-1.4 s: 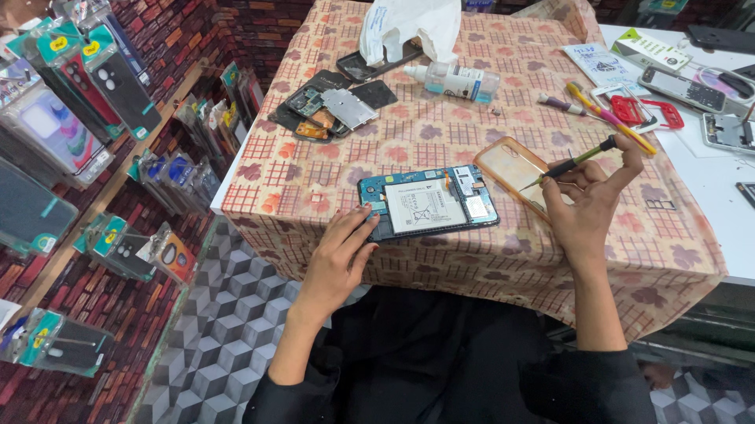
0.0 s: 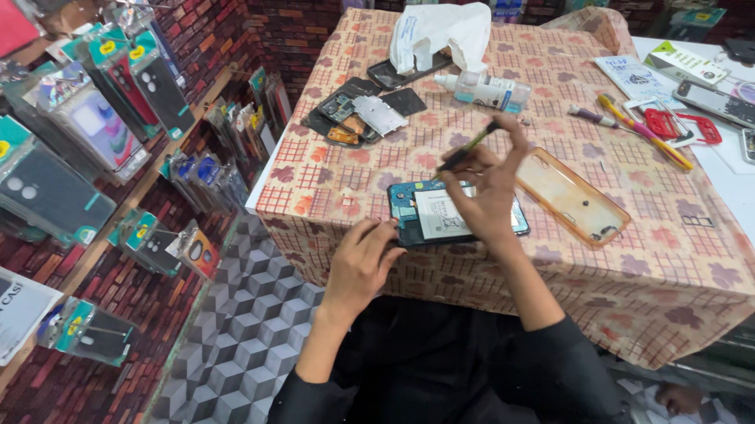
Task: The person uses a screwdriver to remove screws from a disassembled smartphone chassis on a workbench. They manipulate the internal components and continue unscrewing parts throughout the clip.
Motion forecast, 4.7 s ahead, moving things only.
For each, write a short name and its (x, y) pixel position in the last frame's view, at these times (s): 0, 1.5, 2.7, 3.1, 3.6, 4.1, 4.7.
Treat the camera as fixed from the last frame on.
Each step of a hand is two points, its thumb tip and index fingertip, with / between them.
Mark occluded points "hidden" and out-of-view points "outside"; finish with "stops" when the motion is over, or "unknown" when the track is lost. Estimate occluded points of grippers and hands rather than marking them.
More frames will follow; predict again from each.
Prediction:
green and black precision screwdriver: (462, 154) (412, 175) (419, 177) (415, 178) (414, 176) (577, 148) (612, 173)
left hand: (401, 249)/(393, 225) (401, 250)/(397, 240) stops
right hand: (444, 173)/(501, 120) (407, 198)/(429, 136) (400, 192)/(434, 138) (403, 189)/(427, 140) (410, 194)/(432, 139) (558, 158)/(638, 132) (596, 187)/(655, 142)

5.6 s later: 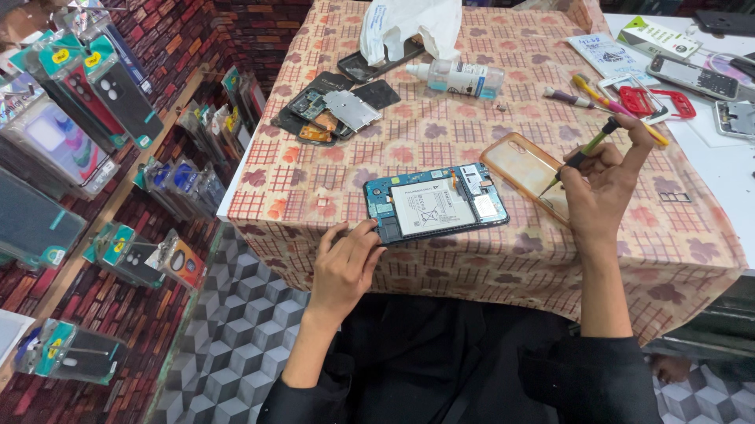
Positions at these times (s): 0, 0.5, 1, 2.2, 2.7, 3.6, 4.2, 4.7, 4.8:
green and black precision screwdriver: (578, 158) (581, 157) (557, 144) (393, 148) (392, 152) (384, 158) (382, 160) stops
right hand: (567, 172)/(619, 126) (569, 172)/(624, 126) (538, 158)/(607, 121) (388, 164)/(407, 110) (390, 166)/(407, 111) (379, 175)/(395, 120) (378, 177)/(392, 121) stops

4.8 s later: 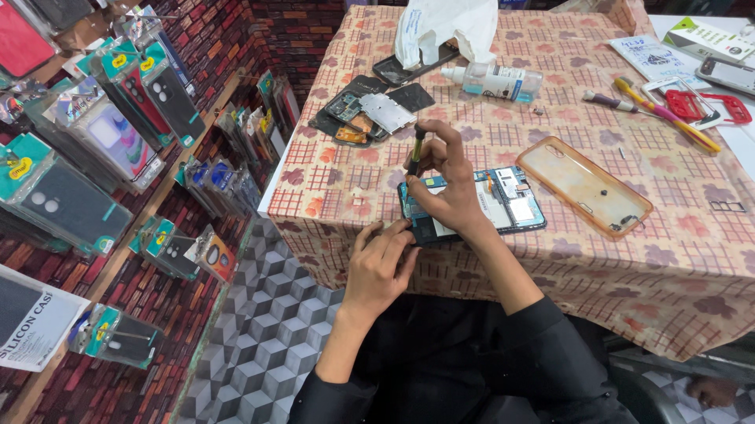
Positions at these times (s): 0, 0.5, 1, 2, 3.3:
right hand: (410, 179)/(424, 124) (396, 182)/(409, 128) (406, 174)/(414, 128) (404, 171)/(420, 123) (415, 166)/(439, 113)

